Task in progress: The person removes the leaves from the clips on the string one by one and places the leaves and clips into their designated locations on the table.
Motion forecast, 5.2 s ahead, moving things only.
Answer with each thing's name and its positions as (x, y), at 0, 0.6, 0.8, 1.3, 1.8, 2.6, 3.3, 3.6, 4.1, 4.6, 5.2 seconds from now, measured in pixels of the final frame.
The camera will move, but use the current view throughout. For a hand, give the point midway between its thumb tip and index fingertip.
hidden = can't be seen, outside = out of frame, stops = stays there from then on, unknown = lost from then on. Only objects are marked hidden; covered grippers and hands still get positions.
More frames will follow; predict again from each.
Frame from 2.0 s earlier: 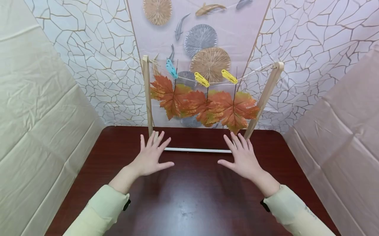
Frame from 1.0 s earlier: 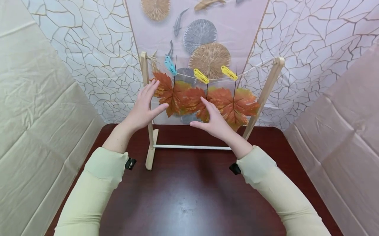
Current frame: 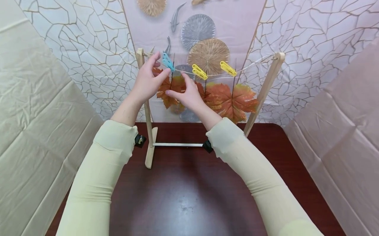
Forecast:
blue clothespin: (168, 62) (168, 65) (168, 65) (167, 67) (166, 69) (166, 66) (153, 74) (149, 80) (144, 95) (142, 109) (135, 131)
orange maple leaf: (170, 91) (166, 97) (166, 99) (166, 103) (168, 105) (171, 107) (172, 118) (175, 122) (182, 127) (198, 129) (222, 142)
left hand: (169, 61) (172, 59) (171, 59) (169, 60) (168, 63) (165, 62) (152, 71) (149, 78) (145, 91) (142, 109) (137, 130)
right hand: (178, 81) (175, 80) (174, 81) (173, 83) (173, 84) (175, 88) (179, 100) (182, 102) (196, 105) (214, 113) (242, 124)

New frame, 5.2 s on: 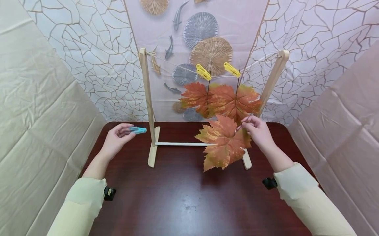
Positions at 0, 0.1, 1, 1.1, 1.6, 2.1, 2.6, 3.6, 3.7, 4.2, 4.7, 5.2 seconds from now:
blue clothespin: (138, 130) (138, 134) (136, 163) (136, 164) (138, 169) stops
orange maple leaf: (225, 142) (229, 145) (245, 160) (246, 162) (249, 170) (251, 170) (249, 177) stops
left hand: (140, 130) (139, 134) (138, 165) (138, 166) (140, 171) (139, 172) (137, 166) (154, 121) (156, 116) (172, 97) (187, 79) (201, 70)
right hand: (245, 123) (249, 126) (268, 149) (269, 151) (271, 159) (273, 161) (276, 157) (263, 121) (260, 119) (245, 105) (229, 94) (219, 84)

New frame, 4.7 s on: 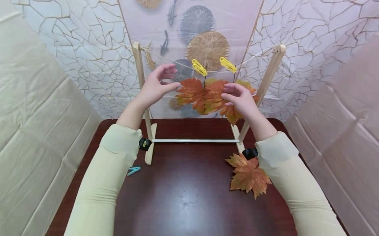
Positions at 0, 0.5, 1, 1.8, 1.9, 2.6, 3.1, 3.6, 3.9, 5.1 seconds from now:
yellow clothespin: (200, 68) (200, 68) (200, 69) (199, 73) (199, 72) (185, 63) (179, 74) (175, 88) (169, 97) (140, 135)
orange maple leaf: (198, 95) (198, 95) (195, 99) (193, 105) (193, 106) (188, 120) (188, 125) (193, 132) (200, 136) (234, 159)
left hand: (182, 75) (196, 66) (202, 66) (201, 68) (200, 67) (183, 60) (178, 71) (174, 85) (170, 97) (141, 137)
right hand: (226, 90) (215, 80) (206, 83) (203, 86) (202, 87) (195, 100) (195, 106) (201, 109) (208, 110) (245, 131)

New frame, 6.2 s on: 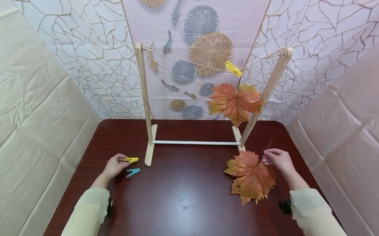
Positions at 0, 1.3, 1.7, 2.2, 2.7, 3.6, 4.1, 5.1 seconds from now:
orange maple leaf: (236, 103) (236, 103) (236, 103) (236, 103) (236, 103) (236, 103) (236, 103) (229, 102)
left hand: (133, 161) (130, 144) (134, 132) (142, 114) (160, 98) (198, 72) (218, 62) (235, 63)
right hand: (266, 151) (269, 146) (269, 139) (267, 132) (265, 120) (260, 96) (251, 85) (240, 81)

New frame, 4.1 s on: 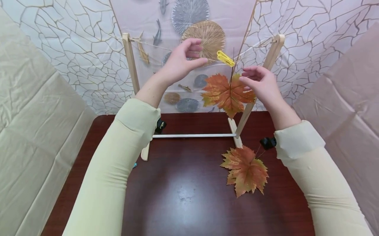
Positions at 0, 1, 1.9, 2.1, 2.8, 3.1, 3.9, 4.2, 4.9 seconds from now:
yellow clothespin: (226, 59) (228, 59) (225, 60) (220, 53) (207, 57) (198, 70) (172, 104) (159, 114) (137, 130)
orange maple leaf: (229, 94) (221, 94) (222, 102) (222, 103) (221, 108) (222, 113) (239, 132) (246, 144) (254, 156)
left hand: (209, 52) (227, 53) (224, 54) (218, 49) (204, 53) (196, 68) (170, 105) (158, 114) (137, 131)
right hand: (243, 75) (232, 72) (233, 74) (232, 75) (230, 82) (234, 85) (254, 102) (261, 111) (267, 126)

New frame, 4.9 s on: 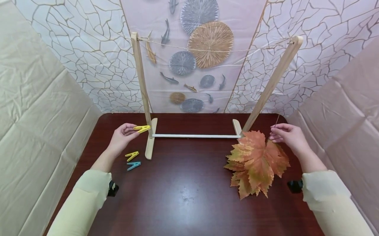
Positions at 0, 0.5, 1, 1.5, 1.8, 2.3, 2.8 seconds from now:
yellow clothespin: (142, 129) (127, 141) (121, 150) (118, 159) stops
orange maple leaf: (259, 158) (260, 165) (258, 170) (255, 172) (254, 172) stops
left hand: (143, 130) (129, 141) (123, 151) (120, 161) (120, 163) (120, 148) (131, 136)
right hand: (274, 129) (275, 136) (274, 142) (272, 145) (272, 147) (280, 142) (276, 128)

